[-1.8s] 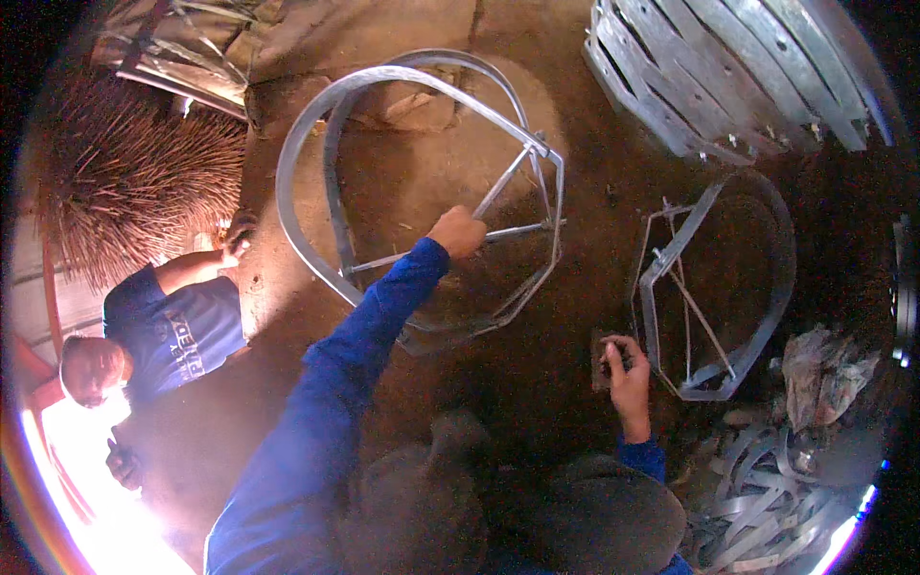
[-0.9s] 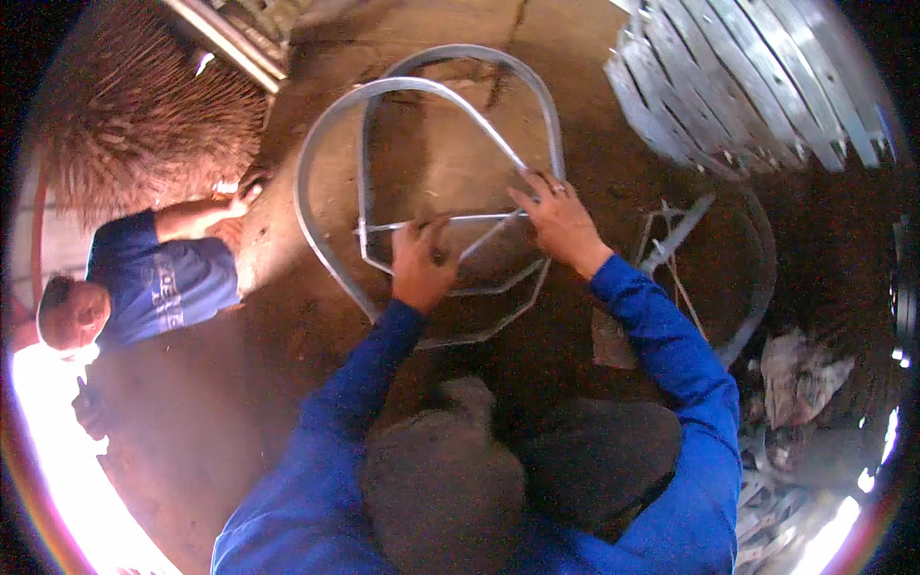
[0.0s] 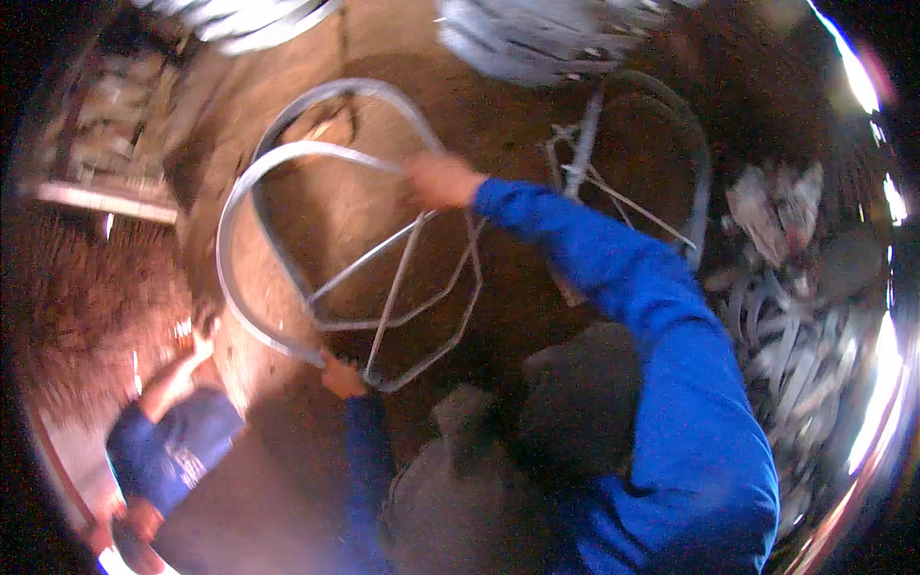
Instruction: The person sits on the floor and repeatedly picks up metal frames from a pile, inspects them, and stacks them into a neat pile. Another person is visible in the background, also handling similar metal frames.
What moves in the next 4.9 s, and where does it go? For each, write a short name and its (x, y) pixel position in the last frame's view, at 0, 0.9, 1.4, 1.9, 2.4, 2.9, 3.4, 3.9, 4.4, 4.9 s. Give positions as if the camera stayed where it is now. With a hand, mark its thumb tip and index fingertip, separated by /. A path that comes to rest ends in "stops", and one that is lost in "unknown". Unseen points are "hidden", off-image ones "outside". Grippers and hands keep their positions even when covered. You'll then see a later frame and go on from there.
D-shaped metal frame with crossbar: (349, 266) (606, 213) (636, 187) (641, 182) (647, 181) (643, 177) (631, 191) (648, 187) (653, 187) (648, 182)
left hand: (320, 345)/(332, 355) (505, 176)/(491, 185) (591, 95)/(573, 87) (591, 95)/(577, 80) (593, 96)/(582, 74) (545, 139)/(532, 147) (566, 140)/(541, 134) (574, 148)/(552, 146) (575, 163)/(562, 162) (570, 173)/(560, 174)
right hand: (402, 201)/(412, 176) (688, 260)/(687, 269) (685, 257)/(685, 266) (675, 250)/(679, 256) (679, 245)/(684, 253) (709, 213)/(708, 216) (688, 233)/(696, 238) (647, 254)/(653, 232) (631, 279)/(632, 258) (626, 276)/(638, 255)

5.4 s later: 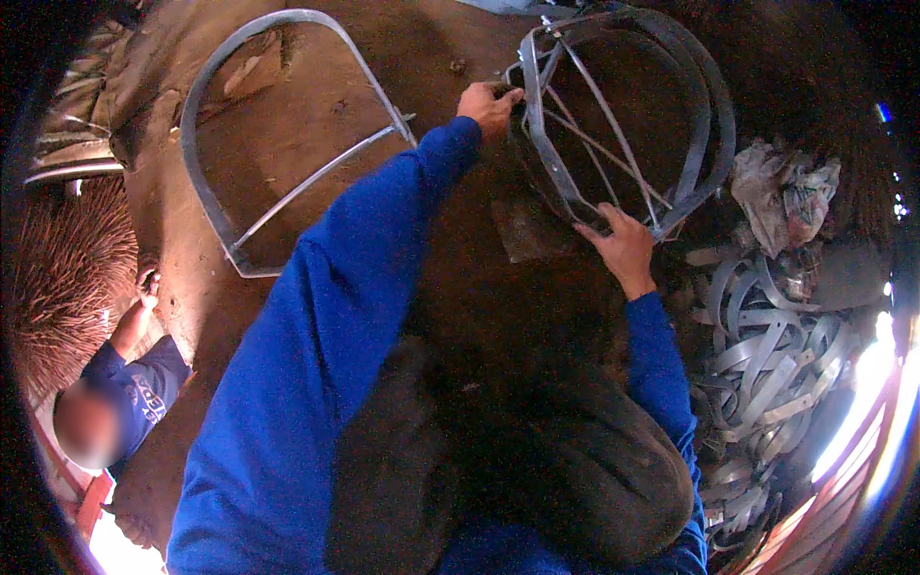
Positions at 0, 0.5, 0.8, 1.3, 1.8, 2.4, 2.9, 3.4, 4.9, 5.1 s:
D-shaped metal frame with crossbar: (625, 122) (618, 122) (610, 127) (615, 120) (610, 124) (613, 125) (611, 132) (616, 128) (628, 150) (628, 150)
D-shaped metal frame with crossbar: (298, 141) (298, 141) (298, 141) (298, 141) (298, 141) (298, 141) (298, 141) (298, 141) (298, 141) (292, 167)
left hand: (521, 96)/(512, 97) (516, 95)/(505, 100) (506, 87)/(488, 96) (503, 88)/(490, 93) (494, 85)/(476, 83) (512, 80)/(489, 52) (504, 87)/(496, 69) (484, 94)/(475, 79) (473, 121)/(447, 96) (347, 220)/(329, 192)
right hand: (582, 229)/(604, 206) (590, 242)/(609, 215) (586, 237)/(605, 217) (583, 233)/(603, 212) (589, 238)/(606, 217) (681, 198)/(696, 205) (658, 204)/(675, 205) (663, 205)/(676, 203) (694, 231)/(691, 229) (692, 266)/(705, 259)

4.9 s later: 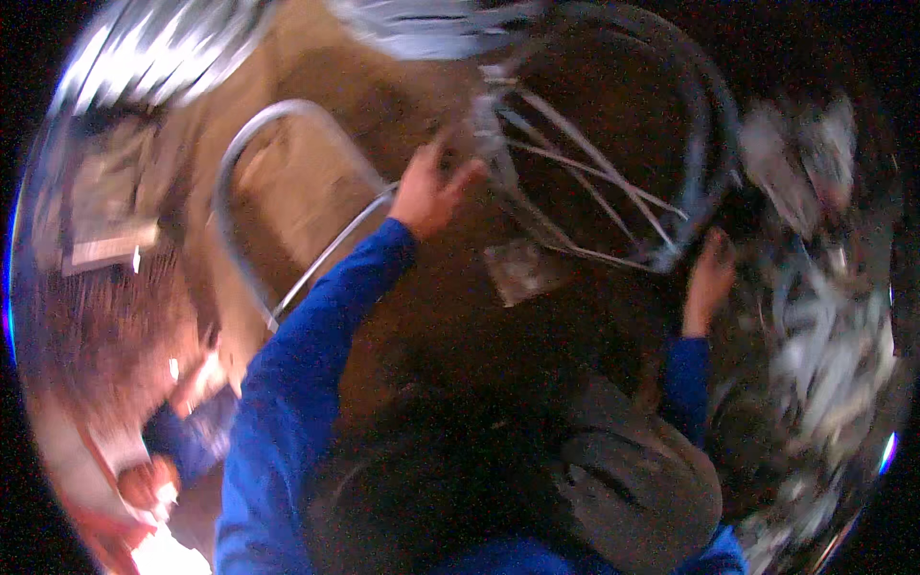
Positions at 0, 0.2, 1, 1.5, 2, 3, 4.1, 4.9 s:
D-shaped metal frame with crossbar: (302, 216) (328, 228) (294, 257) (340, 261) (600, 215) (629, 177) (640, 183) (638, 185)
left hand: (465, 170)/(443, 150) (377, 273)/(359, 250) (278, 310)/(271, 307) (294, 359)/(282, 348) (534, 257)/(544, 230) (597, 186)/(602, 162) (505, 156)/(492, 140) (512, 153)/(490, 139)
right hand: (717, 236)/(717, 233) (708, 276)/(722, 266) (352, 231)/(401, 211) (460, 308)/(467, 291) (699, 301)/(703, 283) (720, 215)/(726, 200) (716, 260)/(736, 245) (725, 267)/(739, 246)

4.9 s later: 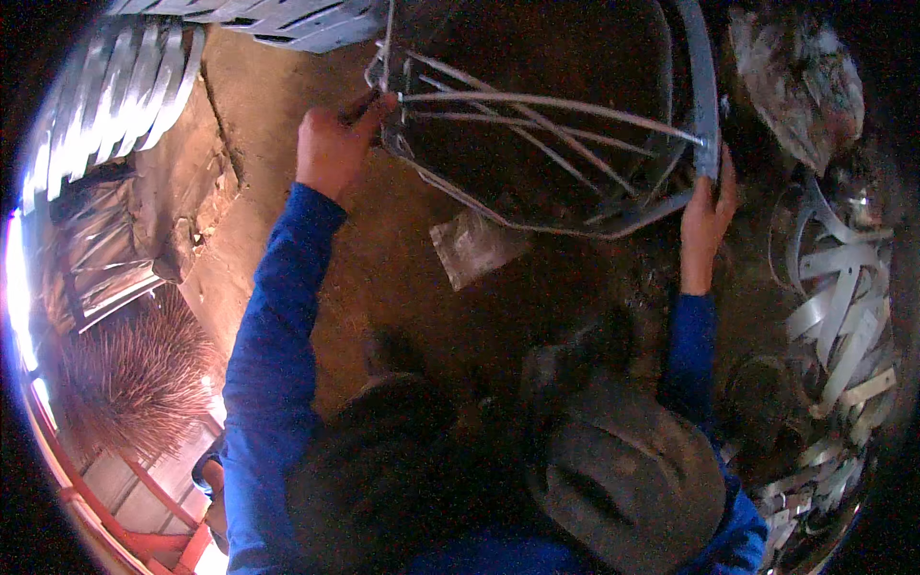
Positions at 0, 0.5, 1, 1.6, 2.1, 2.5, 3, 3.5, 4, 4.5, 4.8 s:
D-shaped metal frame with crossbar: (546, 93) (544, 106) (539, 104) (531, 54) stops
left hand: (386, 107)/(372, 98) (382, 103)/(374, 97) (363, 117)/(353, 109) (374, 184)/(369, 180) (219, 340)/(221, 331) (228, 320)/(236, 310) (308, 289)/(328, 287) (397, 313)/(399, 313) (387, 304)/(393, 304) (370, 281)/(377, 281) (372, 278)/(375, 279)
right hand: (706, 175)/(720, 147) (697, 172)/(720, 150) (684, 172)/(711, 151) (702, 198)/(730, 178) (526, 204)/(490, 172) (403, 248)/(369, 232) (396, 197)/(390, 237) (496, 276)/(507, 239) (506, 276)/(508, 233) (517, 259)/(515, 219) (517, 259)/(516, 217)

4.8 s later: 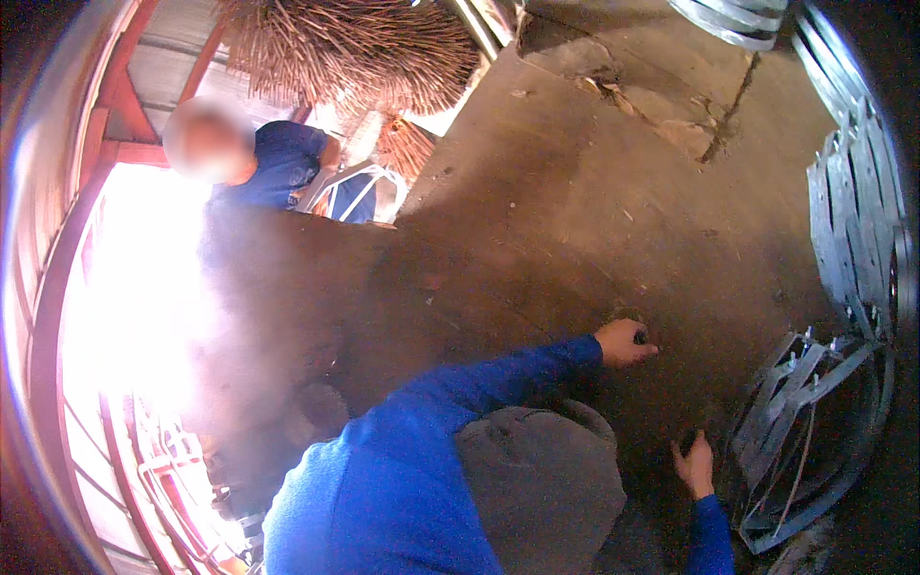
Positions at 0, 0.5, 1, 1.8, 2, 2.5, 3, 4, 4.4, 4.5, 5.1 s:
D-shaped metal frame with crossbar: (349, 198) (349, 198) (327, 106) (492, 113) (577, 211) (828, 450) (791, 433) (709, 196) (795, 516) (789, 536) (790, 543)
D-shaped metal frame with crossbar: hidden hidden (309, 89) (485, 43) (555, 92) (836, 308) (760, 401) (753, 300) (761, 352) (761, 352) (697, 294)
left hand: (653, 350)/(640, 342) (539, 213)/(539, 223) (239, 45)/(239, 42) outside (316, 50)/outside (702, 124)/(746, 170) (747, 293)/(724, 309) (505, 39)/(523, 68) (740, 312)/(723, 338) (749, 394)/(735, 399) outside/(668, 559)
right hand: (674, 448)/(700, 431) (672, 450)/(699, 430) (669, 447)/(697, 427) (687, 401)/(708, 378) (765, 356)/(792, 323) (871, 266)/(785, 198) (742, 403)/(730, 398) (674, 357)/(685, 335) (635, 232)/(588, 212) (646, 197)/(581, 161) (684, 363)/(672, 363)

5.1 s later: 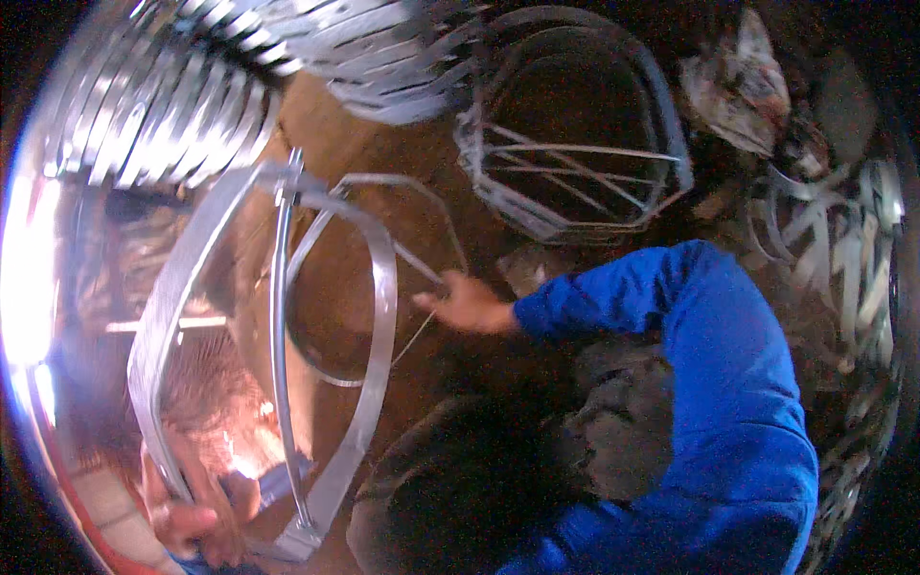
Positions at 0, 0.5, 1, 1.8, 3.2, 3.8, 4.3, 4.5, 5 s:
D-shaped metal frame with crossbar: (266, 359) (212, 402) (252, 375) (329, 365) (355, 294) (360, 291) (363, 288) (360, 286) (350, 286)
left hand: (194, 480)/(199, 461) (149, 460)/(150, 453) (171, 425)/(175, 418) (282, 445)/(287, 437) (369, 313)/(328, 324) (367, 317)/(323, 322) (347, 317)/(360, 330) (354, 319)/(365, 331) (361, 322)/(368, 333)
right hand: (420, 309)/(440, 309) (321, 298)/(333, 265) (375, 284)/(395, 262) (375, 233)/(385, 222) (269, 281)/(268, 261) (269, 282)/(269, 262) (269, 274)/(280, 260) (276, 274)/(282, 260) (276, 277)/(279, 264)

